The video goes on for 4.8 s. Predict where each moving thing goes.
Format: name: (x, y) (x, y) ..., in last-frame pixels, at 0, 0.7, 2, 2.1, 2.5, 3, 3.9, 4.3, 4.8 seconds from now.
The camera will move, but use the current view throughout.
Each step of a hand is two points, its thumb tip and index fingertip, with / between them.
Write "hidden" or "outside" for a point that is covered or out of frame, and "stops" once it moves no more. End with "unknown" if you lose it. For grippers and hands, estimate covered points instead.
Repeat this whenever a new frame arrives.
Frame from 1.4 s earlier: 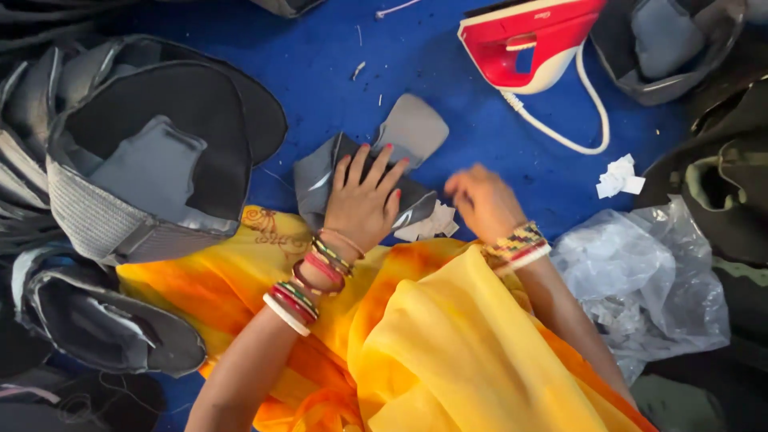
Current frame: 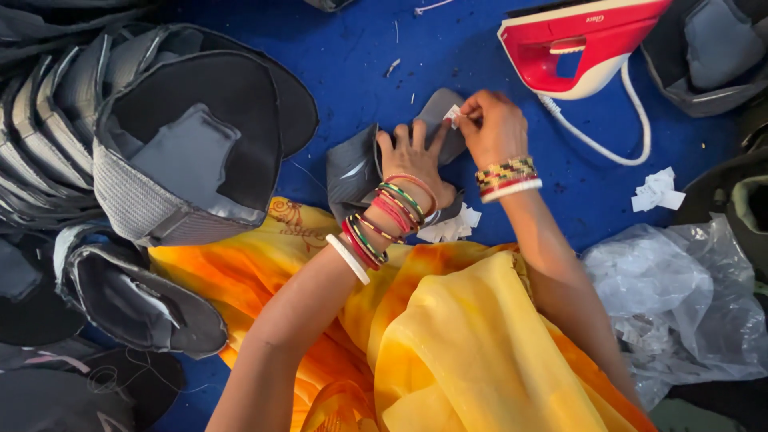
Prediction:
red and white iron: (576, 48) (500, 101) (468, 130) (466, 116) (488, 53) (574, 59) (575, 50) stops
grey fabric cap: (394, 162) (393, 163) (397, 175) (397, 169) (409, 181) hidden hidden hidden hidden
grey fabric cap: (198, 142) (198, 142) (198, 142) (198, 142) (198, 142) (198, 142) (399, 114) (385, 140) (400, 144)
small white label: (454, 115) (452, 121) hidden hidden (462, 132) hidden hidden hidden hidden
left hand: (446, 192)/(442, 119) (450, 192)/(438, 126) (450, 189)/(444, 155) (451, 190)/(443, 156) (443, 218)/(447, 169) outside (395, 203)/(383, 173) (405, 165)/(404, 118) (414, 153)/(425, 120)
right hand: (464, 118)/(474, 112) (477, 86)/(525, 77) (448, 126)/(487, 112) (447, 122)/(487, 106) (472, 40)/(506, 35) (619, 94)/(591, 69) (348, 201)/(347, 149) (433, 137)/(419, 106) (429, 241)/(436, 224)

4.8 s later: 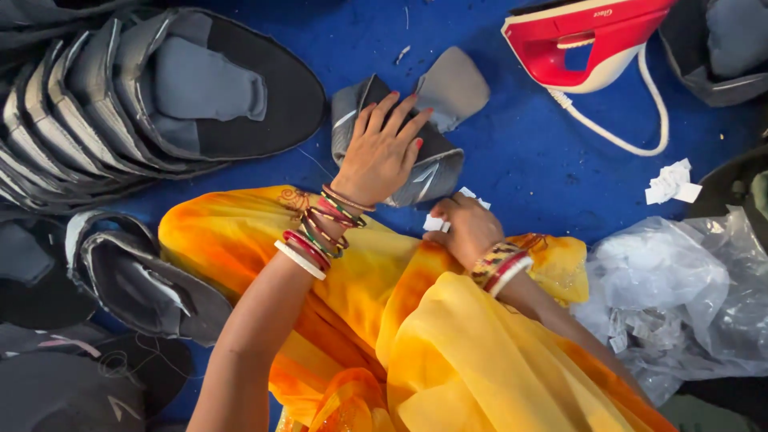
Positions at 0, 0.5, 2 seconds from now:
small white label: hidden (467, 209) (460, 100)
left hand: (417, 144)/(427, 110) (423, 163)/(428, 132) (446, 169)/(449, 103)
right hand: (431, 234)/(438, 217) (478, 207)/(467, 201) (498, 114)/(522, 106)

